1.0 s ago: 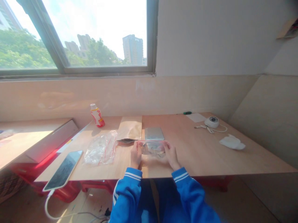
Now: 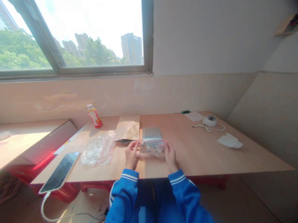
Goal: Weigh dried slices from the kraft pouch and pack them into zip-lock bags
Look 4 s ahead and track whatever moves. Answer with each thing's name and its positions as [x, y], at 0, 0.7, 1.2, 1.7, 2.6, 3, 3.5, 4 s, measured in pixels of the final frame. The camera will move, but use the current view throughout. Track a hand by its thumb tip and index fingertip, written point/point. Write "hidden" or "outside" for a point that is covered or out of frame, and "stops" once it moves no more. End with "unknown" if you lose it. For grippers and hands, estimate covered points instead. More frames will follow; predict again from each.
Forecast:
left hand: [139, 142]/[139, 142] [139, 143]/[139, 143] [141, 144]/[141, 143] [142, 145]/[142, 143] [143, 146]/[143, 145] [143, 146]/[143, 146] [145, 147]/[145, 146] [145, 147]/[145, 147]
right hand: [166, 142]/[161, 141] [165, 143]/[163, 143] [165, 143]/[163, 143] [162, 143]/[161, 143] [160, 145]/[159, 145] [161, 145]/[160, 145] [158, 146]/[157, 144] [158, 145]/[158, 146]

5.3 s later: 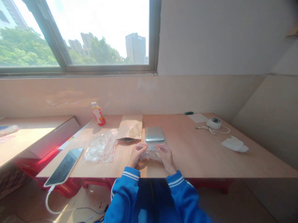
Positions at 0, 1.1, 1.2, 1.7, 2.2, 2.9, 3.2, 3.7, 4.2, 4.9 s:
clear zip-lock bag filled with dried slices: [151, 152] [150, 152] [150, 152] [149, 152] [158, 148] [179, 138] [177, 136] stops
left hand: [148, 146]/[148, 146] [148, 147]/[149, 146] [148, 146]/[148, 147] [146, 146]/[146, 146] [141, 142]/[147, 144] [139, 141]/[142, 147] [137, 143]/[140, 142] [127, 137]/[130, 134] [129, 134]/[131, 130] [128, 136]/[131, 133]
right hand: [156, 146]/[156, 146] [151, 146]/[151, 145] [150, 145]/[151, 146] [148, 145]/[148, 146] [173, 136]/[162, 140] [177, 138]/[180, 133] [173, 136]/[175, 130] [138, 150]/[132, 144] [135, 143]/[133, 144] [134, 143]/[132, 140]

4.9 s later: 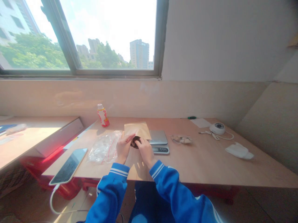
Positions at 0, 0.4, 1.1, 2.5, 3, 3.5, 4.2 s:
right hand: [138, 145]/[135, 142] [138, 146]/[134, 142] [157, 136]/[153, 133] [136, 147]/[134, 144] [140, 148]/[135, 148] [162, 136]/[165, 134] [164, 131]/[165, 130]

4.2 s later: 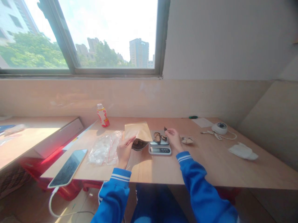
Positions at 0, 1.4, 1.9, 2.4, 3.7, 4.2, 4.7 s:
dark dried slices: [165, 130] [163, 136] stops
right hand: [166, 132]/[167, 131] [136, 149]/[134, 145] [138, 150]/[134, 147] unknown

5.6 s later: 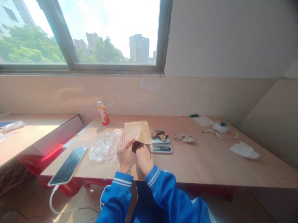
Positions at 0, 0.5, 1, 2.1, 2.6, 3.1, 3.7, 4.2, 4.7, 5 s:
thin brown dried slice: hidden hidden hidden hidden hidden hidden hidden hidden [166, 125] [178, 143]
left hand: [132, 144]/[134, 139] [131, 144]/[134, 139] [132, 144]/[135, 139] [127, 145]/[128, 142] stops

